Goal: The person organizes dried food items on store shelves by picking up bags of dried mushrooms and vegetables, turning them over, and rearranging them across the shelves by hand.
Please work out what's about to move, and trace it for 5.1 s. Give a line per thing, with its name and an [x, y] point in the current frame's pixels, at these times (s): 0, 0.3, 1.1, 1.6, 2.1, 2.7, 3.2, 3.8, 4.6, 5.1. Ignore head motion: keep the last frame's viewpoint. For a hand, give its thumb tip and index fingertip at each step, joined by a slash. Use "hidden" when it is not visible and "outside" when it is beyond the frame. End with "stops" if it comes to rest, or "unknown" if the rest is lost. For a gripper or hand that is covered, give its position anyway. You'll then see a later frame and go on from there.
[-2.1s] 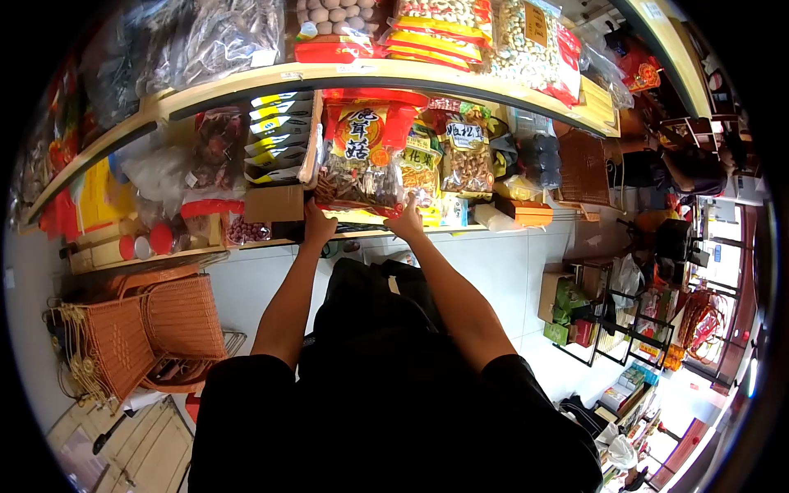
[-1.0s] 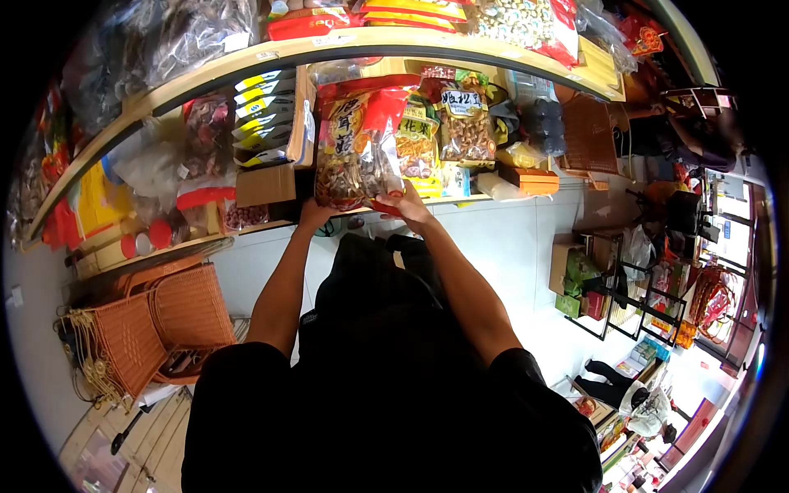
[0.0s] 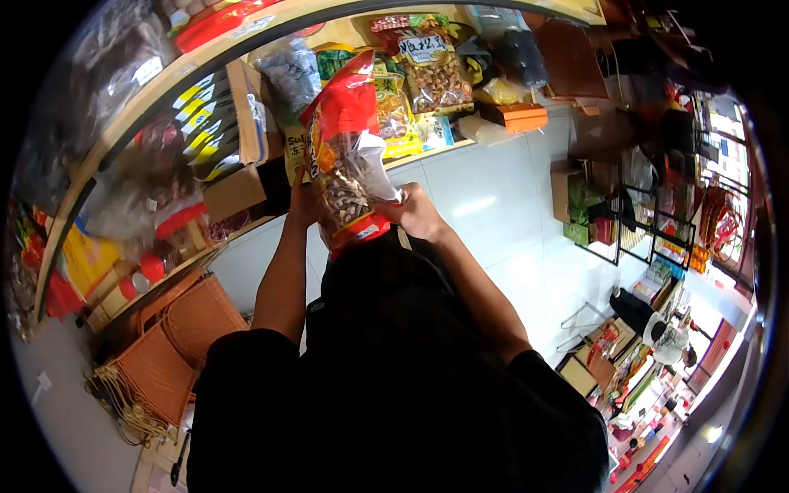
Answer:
red bag of dried antler mushrooms: [346, 153] [368, 159] [415, 135] [462, 126] [501, 127] hidden hidden hidden hidden hidden
left hand: [301, 165]/[332, 165] [315, 160]/[340, 155] [359, 119]/[370, 117] [422, 108]/[415, 104] [461, 112]/[450, 99] unknown
right hand: [380, 208]/[377, 202] [401, 231]/[400, 222] [462, 232]/[457, 214] [488, 230]/[479, 208] [517, 241]/[506, 178] [676, 171]/[667, 94] unknown

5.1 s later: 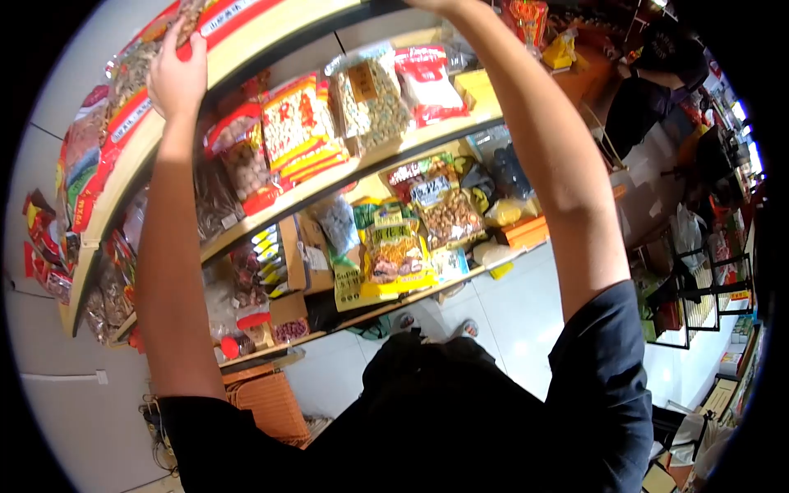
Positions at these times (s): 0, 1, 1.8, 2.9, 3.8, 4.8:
red bag of dried antler mushrooms: [224, 11] outside hidden hidden hidden hidden
yellow and green bag of dried daylily: [393, 250] [393, 250] [393, 250] [396, 250] [395, 260] [376, 277]
left hand: [197, 31]/[182, 19] [198, 32]/[177, 17] [335, 311]/[335, 314] [373, 273]/[370, 271] [385, 276]/[379, 279] [361, 303]/[359, 286]
right hand: outside outside [465, 327]/[467, 321] [428, 284]/[432, 272] [425, 277]/[430, 272] [417, 292]/[425, 274]

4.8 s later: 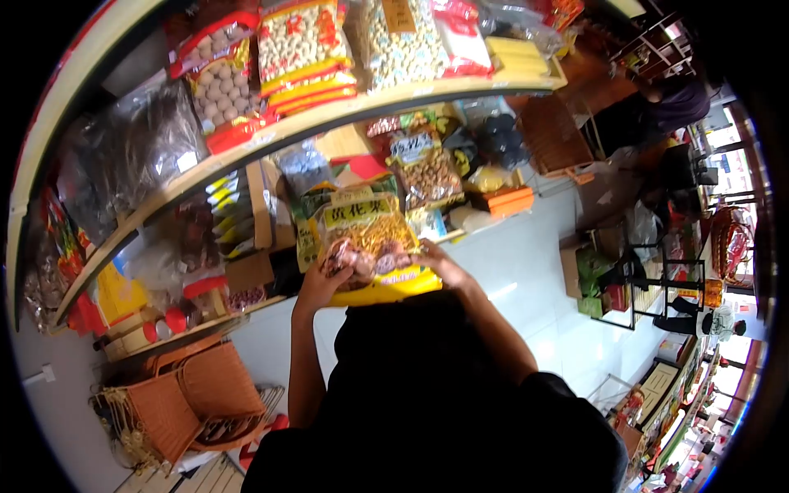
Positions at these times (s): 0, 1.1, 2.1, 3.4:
yellow and green bag of dried daylily: [364, 238] [456, 212] [551, 169] hidden
left hand: [350, 268]/[344, 248] [401, 275]/[395, 233] [469, 269]/[464, 218] unknown
right hand: [412, 257]/[414, 236] [488, 289]/[493, 251] [573, 290]/[599, 236] unknown

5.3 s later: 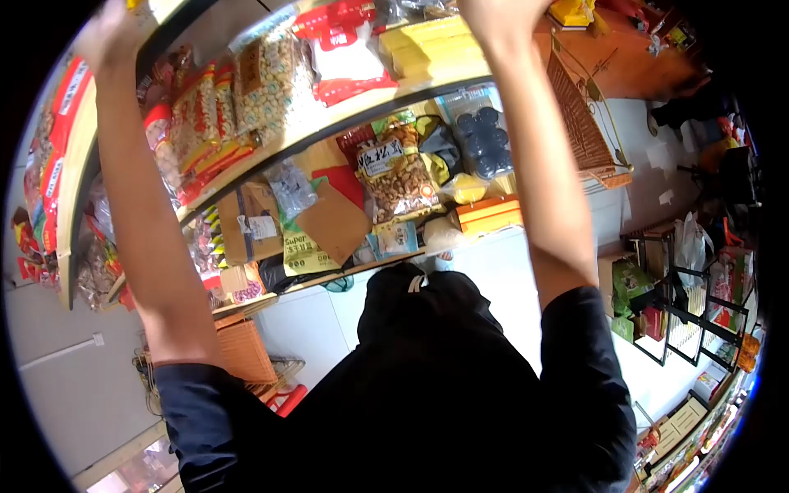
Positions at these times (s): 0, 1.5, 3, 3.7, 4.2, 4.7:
bag of Agaricus blazei mushrooms with white label: [392, 170] [392, 168] [370, 185] [420, 196] [414, 198] [425, 112]
right hand: outside [423, 215]/[427, 207] [414, 207]/[412, 200] [468, 257]/[464, 221] [458, 280]/[466, 223] [534, 313]/[541, 180]

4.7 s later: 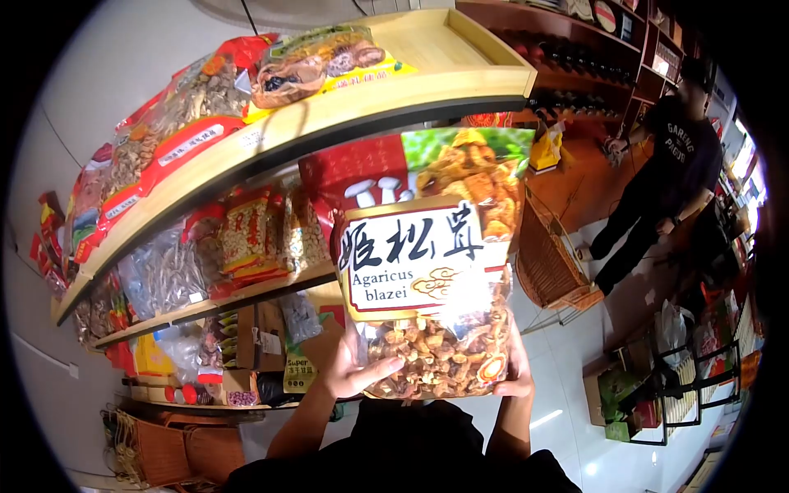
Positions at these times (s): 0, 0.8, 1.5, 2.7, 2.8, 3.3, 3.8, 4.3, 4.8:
bag of Agaricus blazei mushrooms with white label: [422, 265] [467, 38] [423, 27] hidden hidden hidden hidden hidden [425, 56]
left hand: [399, 361]/[382, 294] [443, 41]/[396, 22] [413, 32]/[393, 20] [368, 161]/[369, 140] [350, 227]/[350, 203] [361, 433]/[355, 427] [343, 390]/[338, 383] [316, 376]/[317, 366] [241, 316]/[243, 309]
right hand: [495, 388]/[496, 304] [578, 72]/[548, 56] [496, 37]/[491, 34] [492, 45]/[499, 35] [495, 46]/[499, 38] [498, 40]/[500, 27] [523, 42]/[538, 35] [502, 125]/[510, 114] [349, 374]/[350, 362]

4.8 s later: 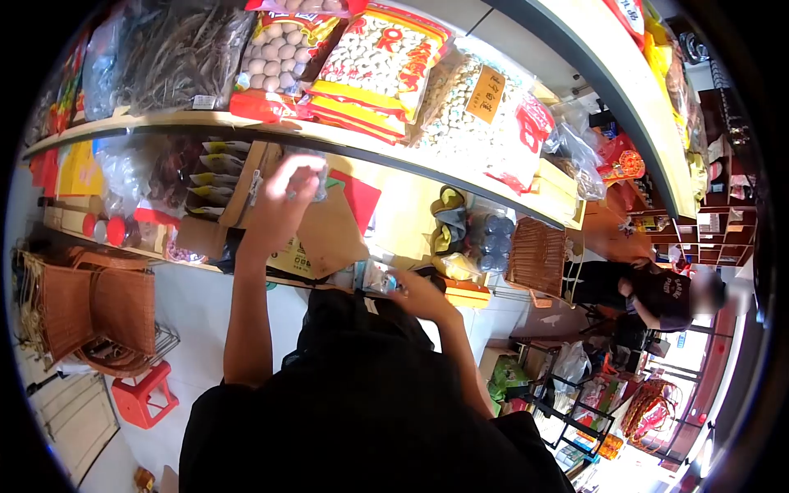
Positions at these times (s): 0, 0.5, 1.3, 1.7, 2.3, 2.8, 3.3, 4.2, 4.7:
left hand: [317, 179]/[321, 168] [283, 138]/[282, 121] [286, 122]/[270, 126] [284, 118]/[274, 124] [288, 117]/[275, 125] [292, 121]/[281, 122] [279, 125]/[284, 120] [281, 118]/[286, 117] [295, 135]/[291, 137]
right hand: [393, 294]/[391, 275] [385, 278]/[385, 261] [387, 296]/[387, 282] [378, 287]/[378, 274] [389, 197]/[391, 198] [380, 145]/[376, 157] [385, 144]/[372, 149] [457, 274]/[450, 270] [470, 282]/[462, 278]

